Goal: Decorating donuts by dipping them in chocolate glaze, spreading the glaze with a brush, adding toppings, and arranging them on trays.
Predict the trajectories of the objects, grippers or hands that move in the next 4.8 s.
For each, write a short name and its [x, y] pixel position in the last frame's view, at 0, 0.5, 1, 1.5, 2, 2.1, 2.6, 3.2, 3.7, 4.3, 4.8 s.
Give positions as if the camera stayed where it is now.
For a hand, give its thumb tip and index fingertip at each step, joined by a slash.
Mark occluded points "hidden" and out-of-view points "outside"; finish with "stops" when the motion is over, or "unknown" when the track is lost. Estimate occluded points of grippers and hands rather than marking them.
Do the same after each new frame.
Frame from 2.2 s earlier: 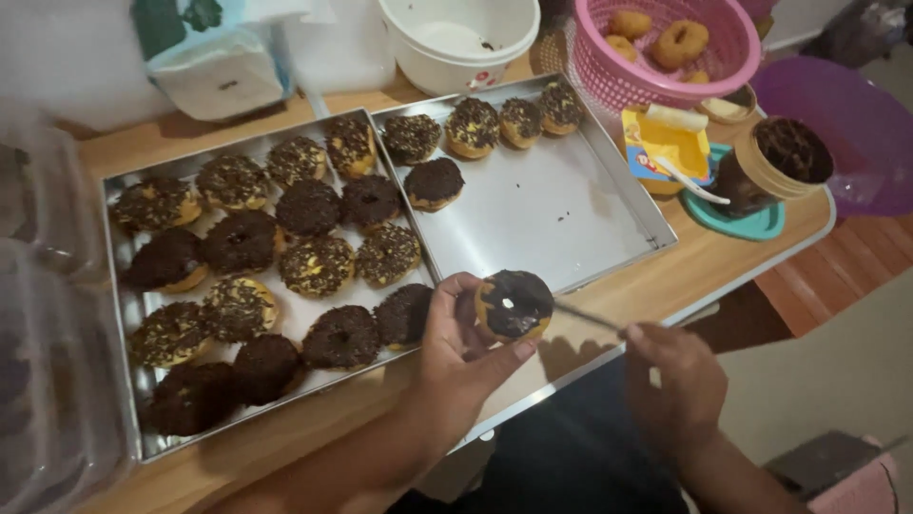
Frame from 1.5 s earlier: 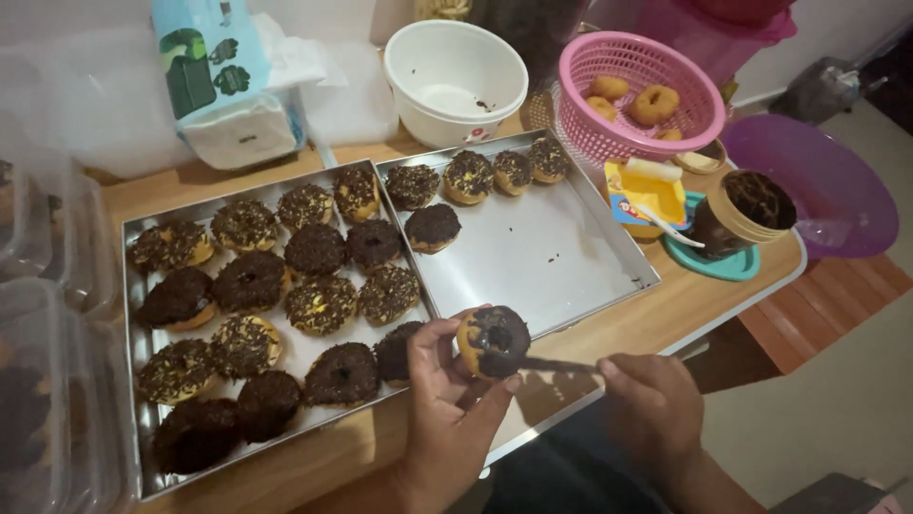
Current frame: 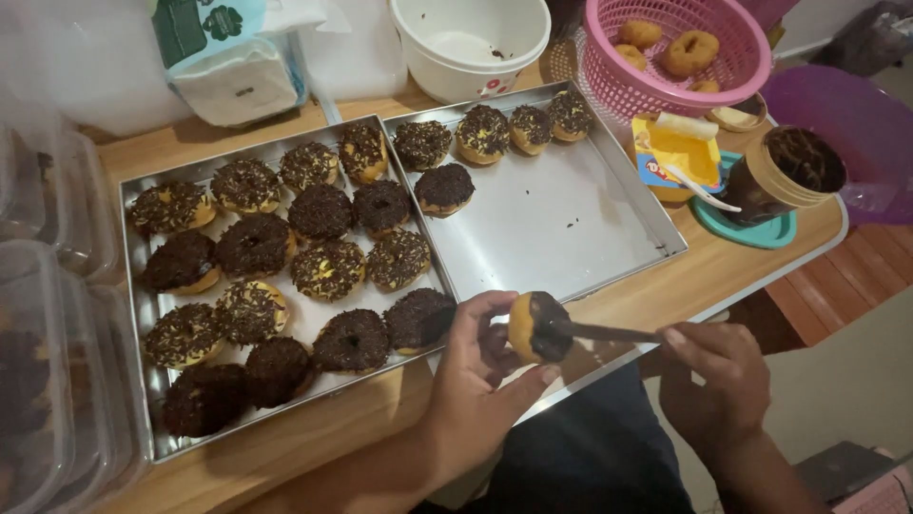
chocolate-glazed donut: [539, 327] [554, 342] [558, 342] [559, 349] [550, 341] [550, 342] [546, 338] [542, 333] [541, 332] [565, 346] [561, 349]
metal spreading knife: [611, 334] [624, 356] [614, 350] [610, 317] hidden hidden hidden [857, 191] [864, 176] [645, 310] [636, 330]
left hand: [554, 375]/[516, 304] [563, 386]/[534, 316] [568, 388]/[541, 318] [568, 390]/[546, 317] [558, 386]/[535, 315] [559, 389]/[534, 317] [554, 386]/[529, 314] [549, 379]/[524, 308] [550, 373]/[524, 304] [562, 390]/[563, 314] [545, 385]/[561, 317]
right hand: [671, 335]/[672, 337] [675, 346]/[675, 351] [682, 342]/[676, 345] [691, 326]/[678, 328] [873, 249]/[874, 254] outside [886, 177]/[878, 196] [902, 219]/[885, 220] [878, 239]/[873, 230] [698, 320]/[700, 313] [722, 332]/[711, 331]

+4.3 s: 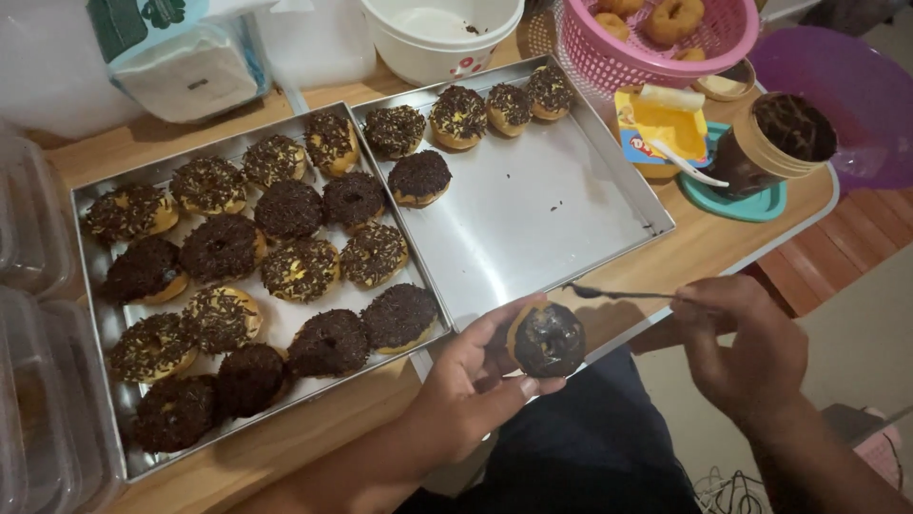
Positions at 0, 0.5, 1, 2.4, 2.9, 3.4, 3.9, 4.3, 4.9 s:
chocolate-glazed donut: [546, 338] [543, 342] [548, 343] [549, 345] [541, 340] [541, 339] [548, 340] [559, 359] [557, 377]
metal spreading knife: [631, 294] [621, 316] [632, 320] [619, 342] [626, 346] [628, 350] [653, 328] [644, 337] [625, 335]
left hand: [545, 384]/[544, 304] [527, 381]/[542, 307] [539, 391]/[542, 311] [551, 393]/[536, 317] [539, 379]/[533, 313] [535, 373]/[533, 316] [532, 370]/[547, 314] [534, 398]/[565, 326] [524, 409]/[560, 339]
right hand: [685, 302]/[687, 295] [709, 314]/[698, 315] [724, 314]/[704, 317] [679, 316]/[675, 329] [686, 307]/[686, 324] [694, 317]/[691, 332] [710, 303]/[714, 313] [703, 301]/[704, 311] [658, 311]/[665, 310]

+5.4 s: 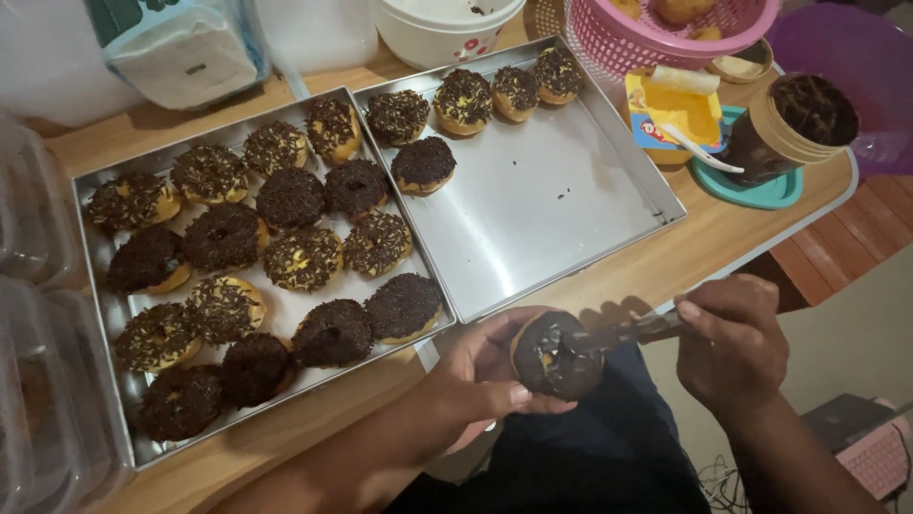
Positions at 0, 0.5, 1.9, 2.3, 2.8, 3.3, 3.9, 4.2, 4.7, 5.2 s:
chocolate-glazed donut: [556, 354] [540, 326] [550, 332] [555, 342] [552, 340] [548, 339] [548, 336] [549, 328] stops
metal spreading knife: [632, 330] [623, 339] [645, 315] [641, 334] [613, 313] [882, 115] [832, 118] stops
left hand: [527, 393]/[559, 320] [531, 371]/[537, 300] [533, 375]/[548, 301] [546, 391]/[550, 309] [547, 386]/[543, 311] [545, 387]/[540, 312] [544, 381]/[540, 311] [535, 366]/[538, 306] [532, 364]/[536, 303] [527, 359]/[537, 302]
right hand: [681, 300]/[691, 310] [683, 308]/[688, 320] [698, 299]/[710, 309] [710, 301]/[703, 318] [682, 294]/[677, 298] outside/[910, 134] [871, 158]/[875, 148] [861, 162]/[871, 140] [859, 170]/[878, 135] [843, 191]/[877, 147]

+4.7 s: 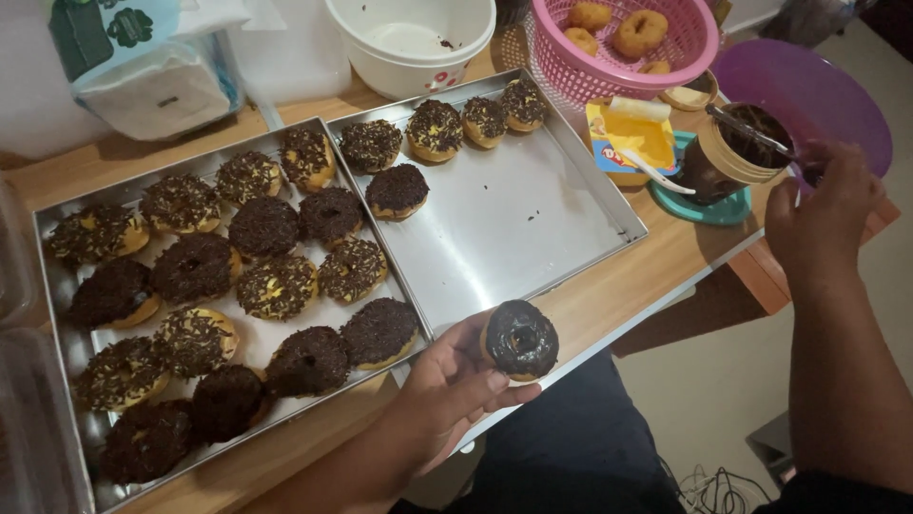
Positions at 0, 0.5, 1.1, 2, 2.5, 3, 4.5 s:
chocolate-glazed donut: [519, 340] [519, 338] [531, 358] [574, 104] outside hidden outside
left hand: [505, 377]/[508, 318] [500, 372]/[509, 317] [498, 385]/[541, 333] [522, 378]/[512, 388] [482, 309]/[537, 355] [478, 299]/[536, 352] [470, 307]/[532, 349]
right hand: [794, 186]/[807, 155] [776, 206]/[802, 166] [569, 381]/[548, 314] [605, 123]/[591, 81] [394, 1]/outside [409, 57]/[399, 52] outside

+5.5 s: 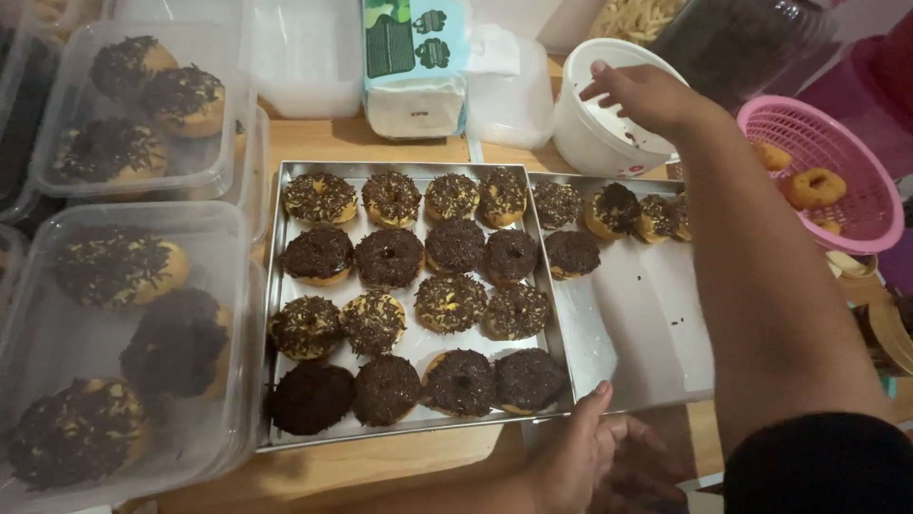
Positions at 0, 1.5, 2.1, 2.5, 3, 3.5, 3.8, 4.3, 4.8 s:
chocolate-glazed donut: hidden [707, 448] [790, 428] [733, 445] [705, 455] [814, 461] [864, 455] [750, 463] [711, 461]
white plastic bowl of chocolate sprinkles: [619, 109] [723, 437] [735, 449] [738, 447] [751, 452] [712, 425] [704, 420] [711, 417] [715, 421]
left hand: [607, 379]/[657, 451] outside/[669, 403] outside/[659, 417] outside/[663, 389] outside/[669, 406] outside/[652, 407] outside/[661, 398] outside/[657, 408] outside/[653, 412]
right hand: [590, 77]/[585, 105] outside/[748, 477] [814, 484]/[800, 414] [791, 501]/[728, 442] [752, 495]/[703, 453] [835, 491]/[778, 416] outside/[780, 426] [781, 478]/[717, 418] [711, 478]/[683, 458]

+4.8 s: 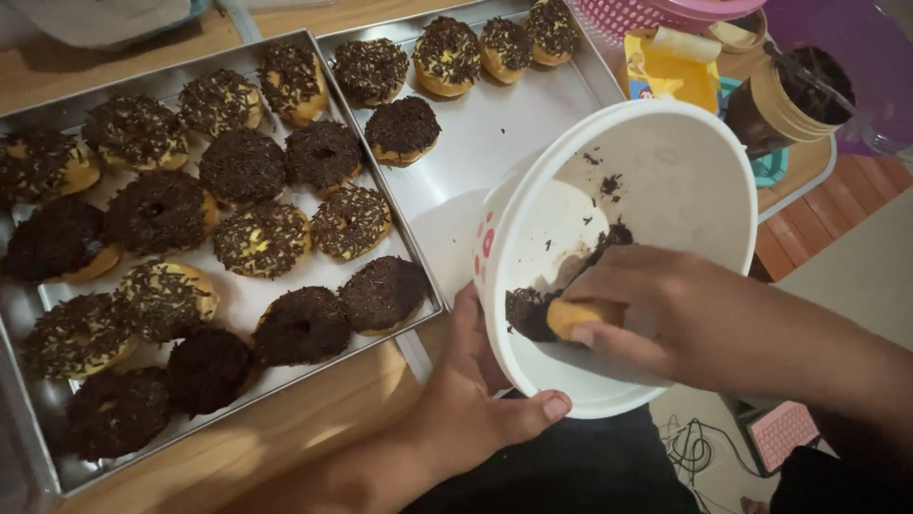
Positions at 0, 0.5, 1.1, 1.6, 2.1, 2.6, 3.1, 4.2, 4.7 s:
chocolate-glazed donut: [582, 316] [586, 322] [650, 251] [737, 241] [679, 77] [471, 117] hidden [430, 116] [430, 116]
white plastic bowl of chocolate sprinkles: [616, 258] [621, 261] [606, 260] [599, 253] [137, 5] [158, 5] [271, 27] outside outside
left hand: [558, 399]/[518, 285] [561, 405]/[514, 283] [556, 398]/[500, 266] [551, 398]/[489, 259] [282, 216]/[276, 149] [261, 207]/[229, 140] [328, 218]/[289, 154] [400, 281]/[403, 300] [315, 255]/[508, 209]
right hand: [579, 335]/[560, 320] [592, 345]/[576, 318] [689, 200]/[607, 251] [781, 187]/[663, 215] [730, 52]/[652, 66] [489, 73]/[485, 115] outside/[511, 15] outside outside

